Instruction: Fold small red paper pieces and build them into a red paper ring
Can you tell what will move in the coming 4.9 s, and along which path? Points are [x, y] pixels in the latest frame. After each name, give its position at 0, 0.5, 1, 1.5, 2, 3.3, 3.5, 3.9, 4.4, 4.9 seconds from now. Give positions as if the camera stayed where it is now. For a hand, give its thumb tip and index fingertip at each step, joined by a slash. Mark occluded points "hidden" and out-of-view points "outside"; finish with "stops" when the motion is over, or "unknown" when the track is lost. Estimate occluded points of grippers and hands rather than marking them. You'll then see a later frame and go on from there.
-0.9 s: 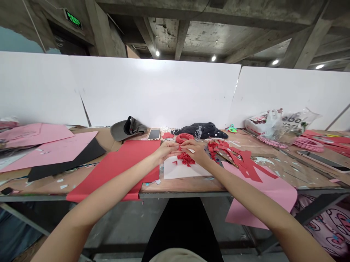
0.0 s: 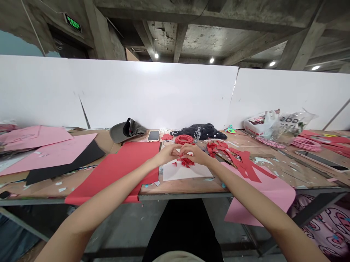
left hand: [182, 159]/[186, 148] [181, 154]/[186, 150] [181, 150]/[184, 147] [182, 150]/[182, 146] [181, 148]/[180, 145] [181, 147]/[181, 147] [181, 147]/[182, 148] stops
right hand: [182, 156]/[181, 157] [183, 154]/[184, 155] [182, 151]/[183, 150] [183, 149]/[184, 148] [180, 151]/[182, 147] [186, 149]/[182, 150] [184, 150]/[182, 150] [183, 150]/[182, 151] [183, 152]/[180, 149] [184, 148]/[184, 151]

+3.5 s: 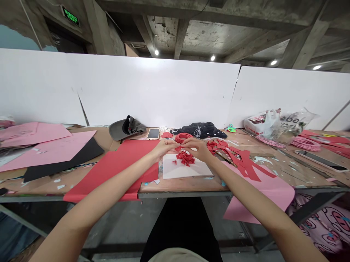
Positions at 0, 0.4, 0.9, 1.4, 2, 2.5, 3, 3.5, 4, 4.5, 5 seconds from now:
left hand: [181, 145]/[181, 146] [183, 147]/[183, 148] [181, 148]/[181, 149] [182, 148]/[181, 148] [184, 151]/[181, 153] [184, 151]/[181, 153] [180, 151]/[182, 147] [180, 148]/[182, 144] [182, 149]/[182, 147] stops

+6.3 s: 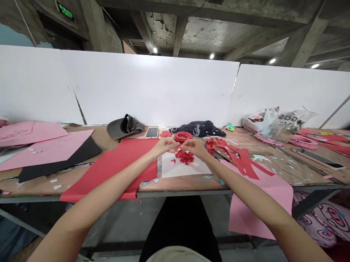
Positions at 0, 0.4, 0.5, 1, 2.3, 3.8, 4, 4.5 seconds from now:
right hand: [181, 147]/[182, 150] [180, 148]/[182, 152] [181, 148]/[183, 152] [181, 148]/[180, 147] [181, 147]/[183, 142] [186, 146]/[177, 144] [185, 147]/[176, 144] [181, 148]/[179, 147]

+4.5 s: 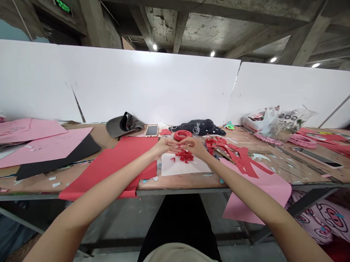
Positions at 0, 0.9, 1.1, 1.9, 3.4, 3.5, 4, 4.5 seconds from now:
folded red paper triangle: [173, 159] [173, 159] [173, 159] [173, 159] [180, 138] [181, 138] hidden hidden
left hand: [181, 149]/[181, 145] [181, 147]/[181, 143] [182, 146]/[182, 142] [184, 151]/[184, 143] [177, 140]/[176, 139] [178, 142]/[178, 139] stops
right hand: [181, 146]/[179, 145] [181, 147]/[181, 146] [181, 147]/[182, 146] [180, 147]/[183, 149] [183, 140]/[182, 139] [183, 140]/[183, 138] [186, 140]/[184, 138] [187, 141]/[183, 140]

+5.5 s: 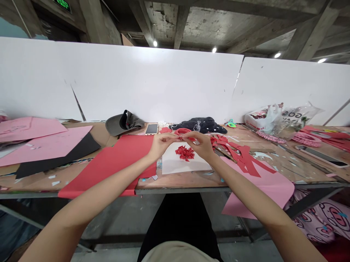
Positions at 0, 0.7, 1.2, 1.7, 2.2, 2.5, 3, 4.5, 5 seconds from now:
small red paper piece: [180, 138] [180, 138] [181, 137] [177, 133] [171, 135] [171, 140] [173, 136] stops
folded red paper triangle: hidden hidden hidden hidden [173, 148] [177, 141] [177, 135] hidden hidden
left hand: [179, 140]/[179, 138] [180, 140]/[180, 138] [182, 140]/[182, 136] [177, 133]/[176, 131] [175, 138]/[172, 137] [173, 140]/[172, 139] [174, 138]/[172, 138] [176, 141]/[174, 139] [176, 141]/[174, 139]
right hand: [186, 139]/[182, 139] [186, 140]/[182, 141] [183, 139]/[183, 136] [183, 136]/[181, 133] [174, 147]/[175, 148] [177, 141]/[178, 141] [180, 137]/[177, 134] [181, 139]/[180, 138] [182, 139]/[181, 137]

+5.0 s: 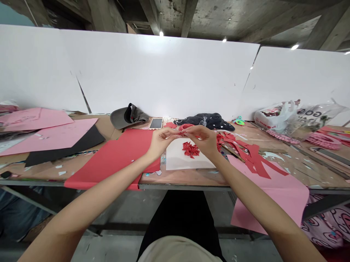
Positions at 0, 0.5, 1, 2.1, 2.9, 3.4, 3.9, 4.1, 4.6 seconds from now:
folded red paper triangle: hidden hidden hidden hidden [183, 138] [185, 131] [186, 128] [184, 130] [184, 132]
right hand: [188, 134]/[187, 133] [187, 136]/[186, 136] [188, 136]/[186, 138] [183, 135]/[183, 134] [182, 139]/[182, 139] [187, 133]/[186, 132] [190, 130]/[191, 127] [189, 132]/[188, 130] [187, 133]/[187, 131]

